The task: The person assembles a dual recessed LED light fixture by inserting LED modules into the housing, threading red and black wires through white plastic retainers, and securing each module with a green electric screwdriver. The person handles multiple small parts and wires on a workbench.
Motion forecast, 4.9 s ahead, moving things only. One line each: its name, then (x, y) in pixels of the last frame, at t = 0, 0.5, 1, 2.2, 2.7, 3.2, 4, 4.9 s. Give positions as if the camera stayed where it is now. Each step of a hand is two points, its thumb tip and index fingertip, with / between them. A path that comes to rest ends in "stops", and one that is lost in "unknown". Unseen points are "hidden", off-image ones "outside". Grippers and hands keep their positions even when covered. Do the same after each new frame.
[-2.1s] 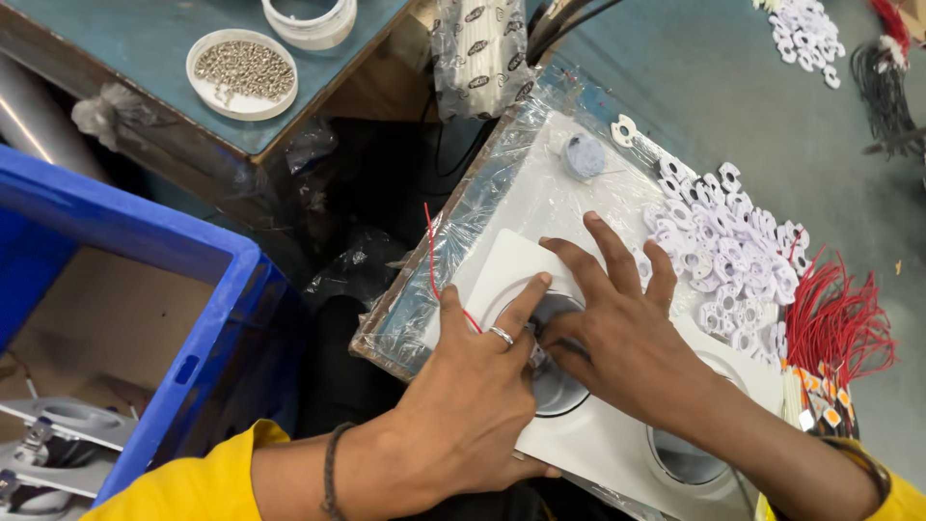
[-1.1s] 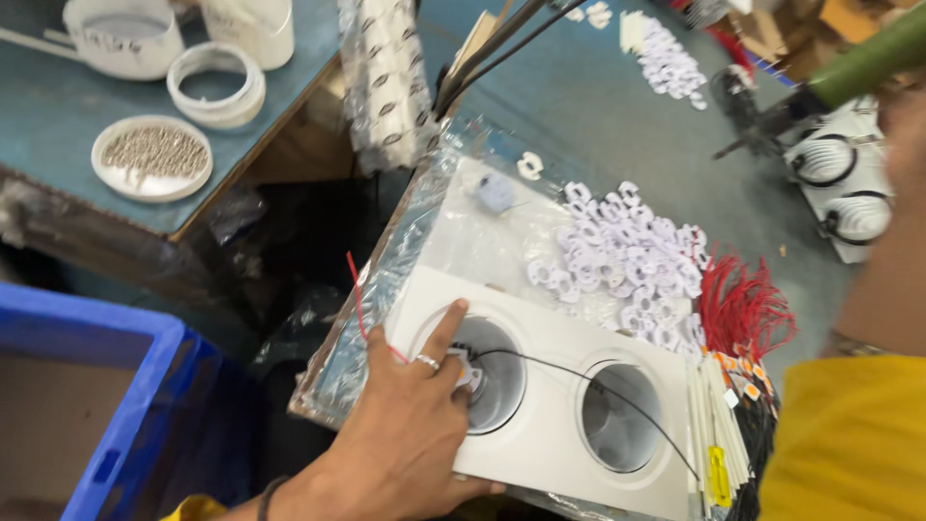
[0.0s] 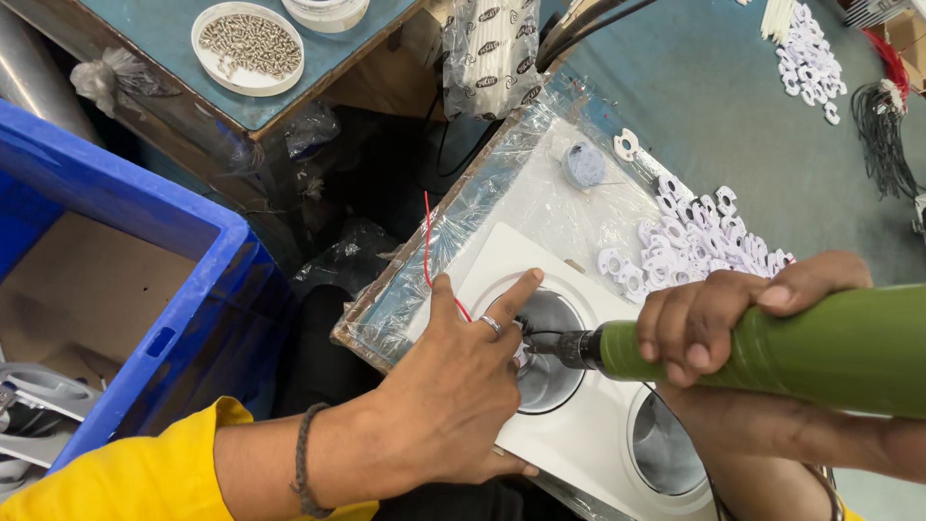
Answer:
white dual light housing: (600, 394) (601, 398) (599, 398) (611, 397) (541, 385) (483, 362) (523, 361) (590, 404)
green electric screwdriver: (774, 344) (769, 361) (772, 374) hidden hidden hidden (882, 193) (882, 193)
wired LED module with white retainer: (517, 355) (519, 359) (518, 355) (511, 341) (479, 340) (436, 327) (476, 328) (501, 350)
left hand: (531, 472)/(478, 387) (531, 477)/(473, 389) (530, 474)/(467, 392) (524, 448)/(508, 365) (460, 371)/(489, 353) (400, 361)/(430, 343) (441, 310)/(456, 275) (471, 342)/(509, 306)
right hand: outside/(764, 324) (916, 446)/(760, 335) (899, 496)/(724, 347) unknown

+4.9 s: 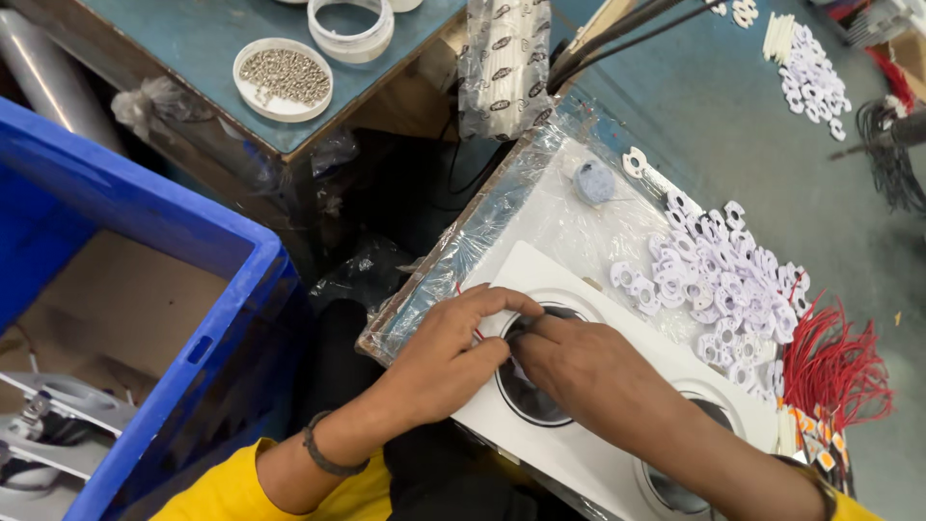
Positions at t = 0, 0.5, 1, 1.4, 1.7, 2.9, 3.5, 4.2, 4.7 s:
white dual light housing: (615, 410) (593, 404) (628, 403) (618, 400) (608, 397) (605, 390) (634, 376) (618, 378) (607, 401)
green electric screwdriver: (909, 130) (866, 216) (837, 275) (820, 311) (772, 322) (763, 333) hidden hidden hidden
wired LED module with white retainer: (521, 362) (526, 360) (526, 356) (534, 356) (537, 362) (536, 360) (514, 331) hidden hidden
left hand: (496, 349)/(532, 314) (491, 354)/(530, 319) (505, 349)/(539, 316) (509, 347)/(542, 313) (511, 346)/(546, 310) (511, 343)/(545, 305) (522, 325)/(537, 282) (703, 412)/(690, 355) (730, 419)/(720, 353)
right hand: (533, 376)/(530, 364) (636, 340)/(618, 302) unknown

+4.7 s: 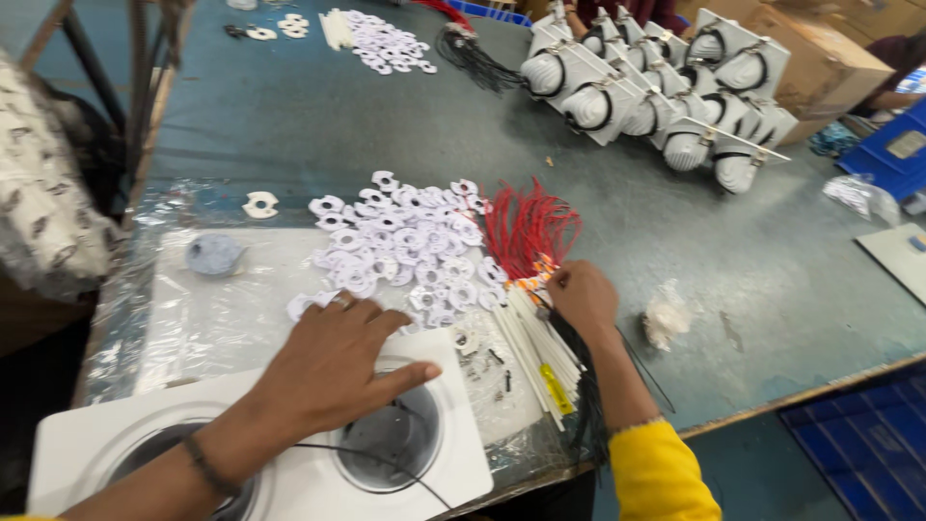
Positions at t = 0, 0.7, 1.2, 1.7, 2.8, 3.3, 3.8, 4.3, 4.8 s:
LED chip with red and black wires: hidden (561, 297) (512, 318) (439, 353) (443, 350) (430, 348) (426, 333) (413, 319) hidden
white plastic retainer: hidden hidden hidden (472, 326) (467, 301) (442, 315) (426, 331) hidden hidden
left hand: (428, 375)/(402, 321) (424, 371)/(432, 348) (423, 378)/(464, 341) (425, 367)/(416, 360) (428, 352)/(421, 354) (424, 354)/(415, 351) (417, 332)/(409, 338) (422, 319)/(405, 329) (424, 308)/(423, 309)
right hand: (552, 280)/(560, 277) (554, 302)/(559, 288) (514, 329)/(513, 301) (463, 306)/(466, 295) (474, 300)/(463, 285) (454, 313)/(440, 295) (435, 315)/(418, 284) (331, 276)/(310, 257) (260, 231)/(259, 224)

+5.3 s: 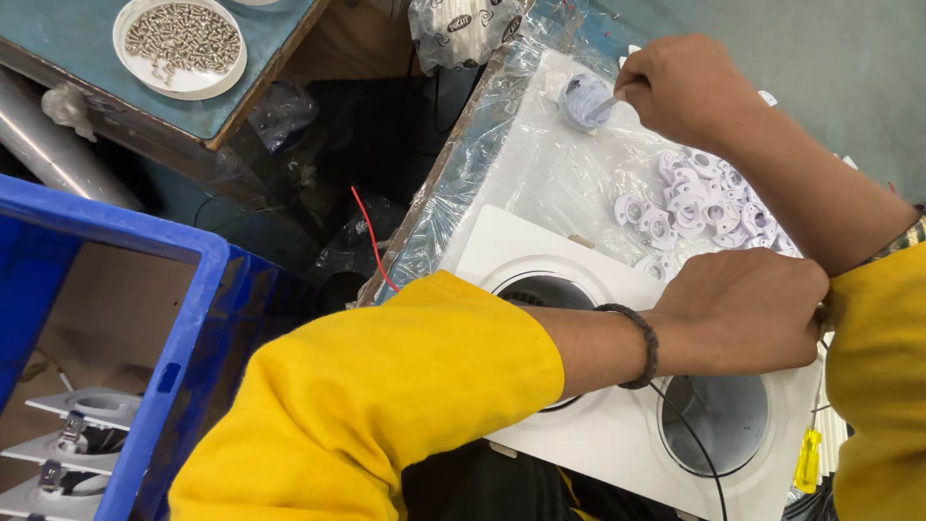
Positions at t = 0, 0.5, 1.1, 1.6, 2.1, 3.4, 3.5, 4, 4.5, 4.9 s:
LED chip with red and black wires: hidden hidden (807, 330) (754, 329) (762, 338) (779, 350) (781, 340) (783, 333) (811, 362) (758, 426)
white plastic retainer: hidden hidden (816, 321) (751, 336) (757, 344) (784, 349) (787, 336) (788, 332) (816, 361) (761, 423)
thin paste applicator stick: (603, 107) (608, 113) (631, 87) (801, 338) (757, 335) (684, 134) (598, 117) (583, 121) stops
left hand: (796, 337)/(785, 325) (797, 333)/(779, 319) (806, 327)/(762, 323) (739, 316)/(716, 326) (751, 327)/(724, 337) (761, 341)/(738, 337) (756, 328)/(740, 331) (763, 325)/(741, 328) (784, 358)/(766, 352) (745, 421)/(727, 411)
right hand: (629, 91)/(630, 89) (630, 106)/(626, 101) (676, 82)/(670, 83) (863, 364)/(862, 346) (804, 360)/(801, 343) (727, 154)/(728, 140) (633, 111)/(629, 103) (696, 156)/(688, 100) (746, 452)/(755, 445) (773, 464)/(808, 419)

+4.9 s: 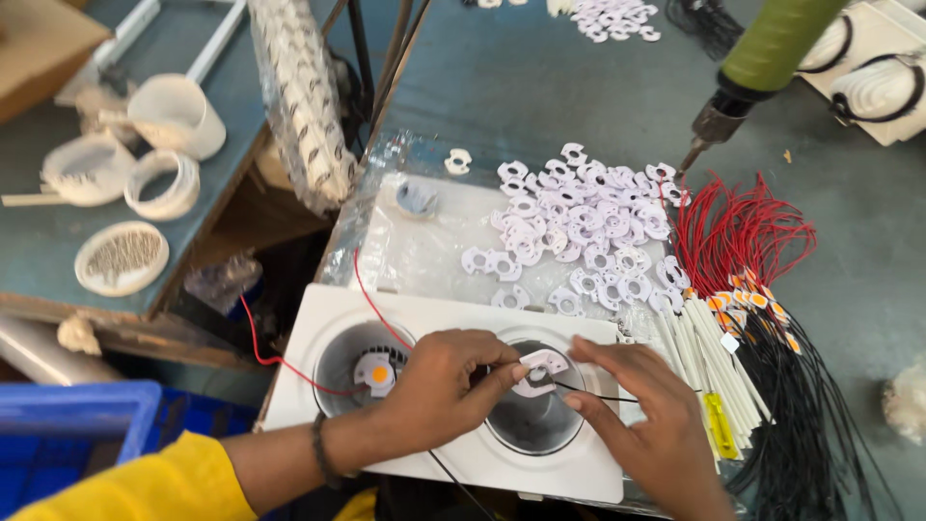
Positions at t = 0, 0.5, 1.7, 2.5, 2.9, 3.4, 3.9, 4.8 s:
left hand: (520, 372)/(517, 370) (527, 389)/(532, 380) (581, 518)/(539, 383) (572, 502)/(539, 387) (570, 500)/(537, 385) (526, 407)/(527, 393) stops
right hand: (575, 402)/(585, 356) (582, 393)/(566, 378) (577, 404)/(583, 397) (754, 404)/(746, 380) (706, 388)/(703, 380) (667, 348)/(671, 344) (652, 322)/(651, 314) (654, 318)/(656, 312)

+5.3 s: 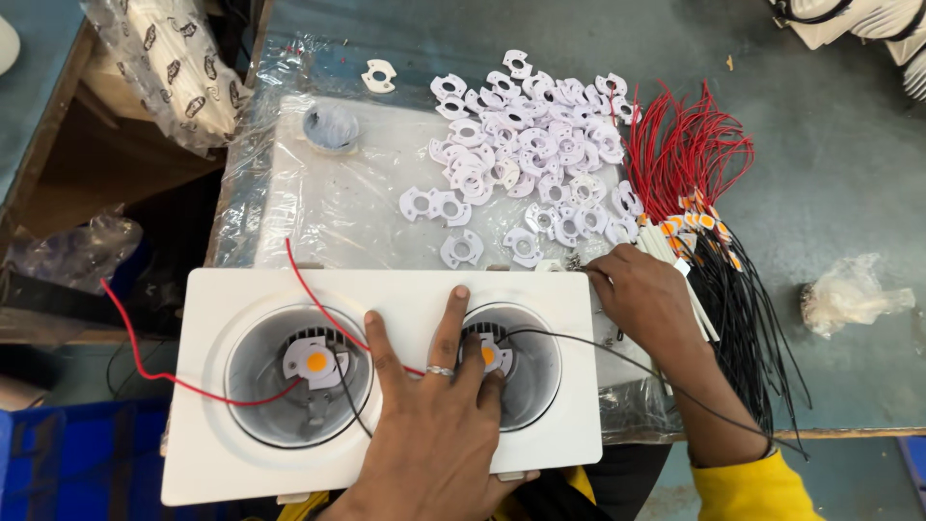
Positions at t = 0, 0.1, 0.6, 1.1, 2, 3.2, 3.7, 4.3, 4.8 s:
green electric screwdriver: hidden hidden hidden hidden outside (721, 312) (736, 339) (834, 97) outside
left hand: (531, 471)/(491, 367) (534, 473)/(492, 366) (539, 477)/(497, 366) (534, 489)/(488, 373) (522, 503)/(468, 404) (510, 489)/(457, 421) (517, 482)/(470, 405) (534, 489)/(491, 378) (496, 413)/(493, 388)
right hand: (592, 275)/(596, 272) (591, 274)/(596, 271) (614, 263)/(622, 258) (521, 371)/(525, 360) outside (911, 427)/(659, 299) (905, 446)/(663, 306) outside/(783, 108) (620, 274)/(620, 268)

